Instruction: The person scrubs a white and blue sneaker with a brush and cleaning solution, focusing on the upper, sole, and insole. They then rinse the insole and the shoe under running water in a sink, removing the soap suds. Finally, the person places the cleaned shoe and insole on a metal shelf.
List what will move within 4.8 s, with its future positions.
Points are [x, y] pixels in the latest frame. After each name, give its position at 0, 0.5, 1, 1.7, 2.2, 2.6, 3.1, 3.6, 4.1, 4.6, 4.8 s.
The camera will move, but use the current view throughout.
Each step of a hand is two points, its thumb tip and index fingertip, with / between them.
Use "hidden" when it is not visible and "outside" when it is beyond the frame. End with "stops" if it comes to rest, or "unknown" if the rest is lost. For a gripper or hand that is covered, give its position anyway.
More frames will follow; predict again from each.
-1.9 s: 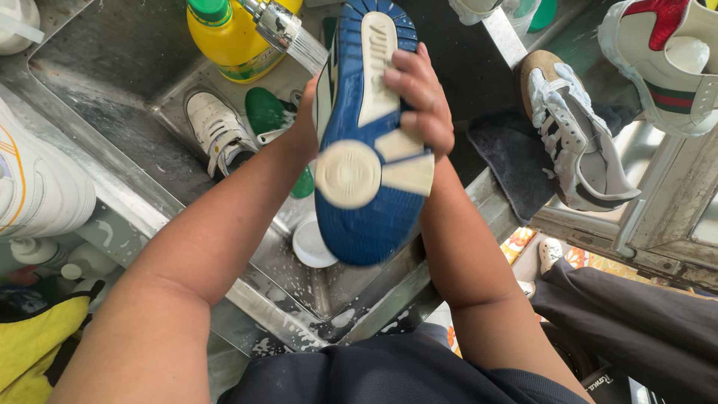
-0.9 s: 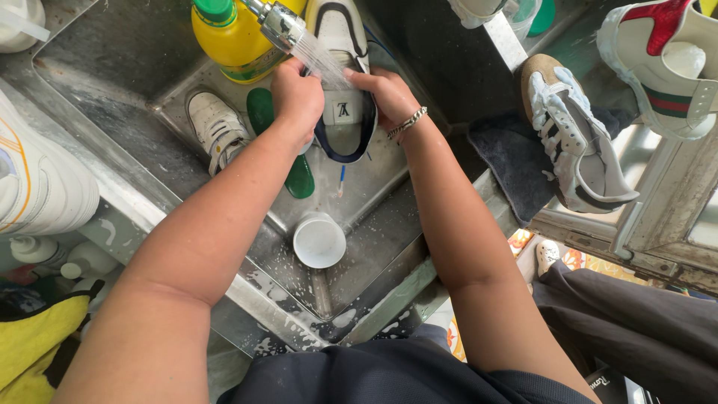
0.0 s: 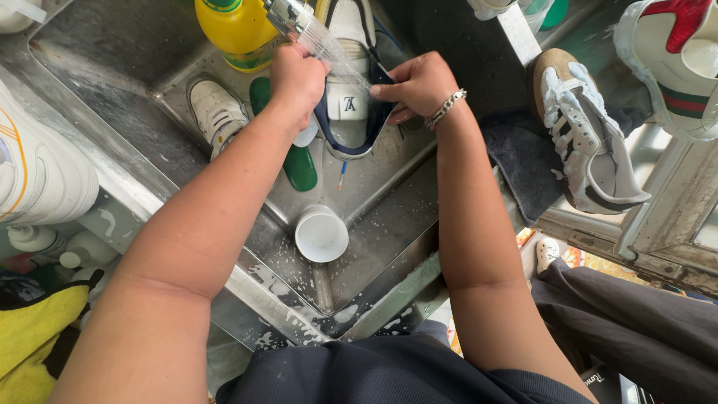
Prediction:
white and blue sneaker: [349, 74] [353, 76] [353, 82] [358, 83] [368, 76] [370, 76] [375, 65] [373, 64] [375, 59] [377, 53] [377, 50]
left hand: [328, 62]/[334, 51] [326, 74]/[330, 61] [326, 85]/[325, 84] [326, 81]/[330, 67] [330, 76]/[331, 67] [344, 71]/[341, 64] [352, 70]/[353, 64] [336, 91]/[344, 56] [335, 75]/[334, 62] [335, 100]/[351, 96] [357, 103]/[355, 92]
right hand: [376, 91]/[384, 85] [381, 86]/[386, 83] [384, 96]/[386, 88] [362, 98]/[374, 79] [366, 94]/[401, 59] [371, 87]/[408, 58] [377, 80]/[397, 71] [373, 81]/[386, 70] [368, 69]/[394, 62] [366, 62]/[407, 52] [365, 59]/[411, 45]

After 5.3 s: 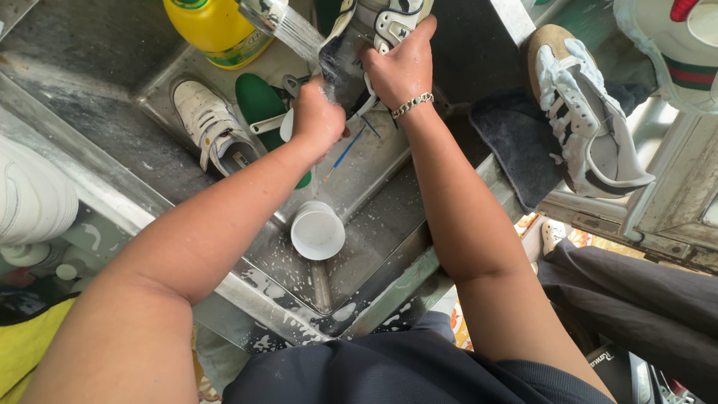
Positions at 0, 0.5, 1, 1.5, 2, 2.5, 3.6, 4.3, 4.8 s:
white and blue sneaker: [368, 39] [367, 44] [368, 40] [269, 176] [385, 303] [518, 322] hidden hidden hidden
left hand: [334, 104]/[340, 88] [348, 89]/[340, 116] [351, 97]/[355, 85] [286, 92]/[280, 81] [351, 236]/[345, 216] [437, 290]/[449, 225] [451, 275]/[468, 202] [441, 282]/[439, 218] [406, 356]/[388, 301]
right hand: [362, 43]/[410, 26] [360, 43]/[414, 5] [371, 51]/[429, 9] [285, 202]/[310, 189] [461, 396]/[403, 282] [529, 367]/[514, 329] [428, 179]/[422, 171] [436, 302]/[421, 296] [437, 334]/[447, 303]

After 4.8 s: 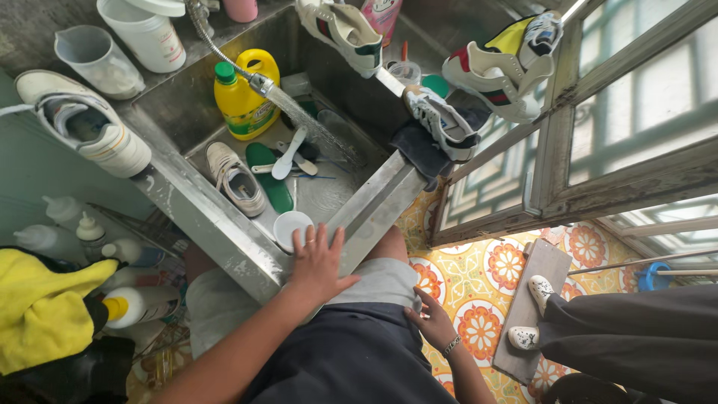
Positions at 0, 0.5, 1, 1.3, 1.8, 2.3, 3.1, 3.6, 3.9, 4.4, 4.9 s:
small white velcro sneaker: [236, 180] [236, 180] [236, 180] [236, 180] [236, 180] [236, 180] [236, 180] [236, 180] [236, 180] [241, 173] [250, 141]
left hand: [358, 279]/[339, 226] [229, 245]/[196, 217] [199, 312]/[180, 293] [187, 266]/[178, 252] [114, 185]/[16, 161] [128, 179]/[4, 161] [239, 309]/[227, 291] [246, 314]/[225, 300] [254, 293]/[221, 280] [241, 309]/[219, 301] [233, 202]/[206, 185]
right hand: [406, 311]/[416, 288] [405, 309]/[416, 286] [398, 318]/[421, 286] [398, 313]/[419, 281] [394, 309]/[418, 280] [394, 311]/[418, 282] [518, 262]/[554, 233] [339, 207]/[341, 187] [267, 209]/[263, 193] [256, 198]/[255, 188] [288, 166]/[284, 158]

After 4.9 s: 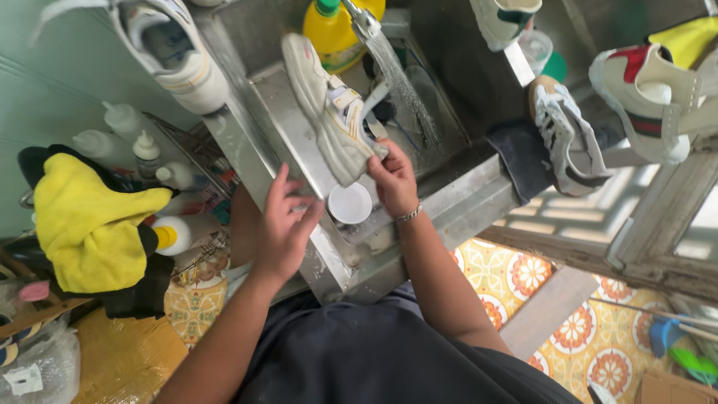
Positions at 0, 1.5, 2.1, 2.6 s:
small white velcro sneaker: [332, 110] [342, 148] [345, 170] [345, 170]
left hand: [318, 203]/[288, 167] [342, 165]/[317, 133] [349, 72]/[350, 61] outside
right hand: [372, 159]/[370, 149] [447, 195]/[446, 182] [474, 358]/[476, 354] [519, 338]/[520, 331]

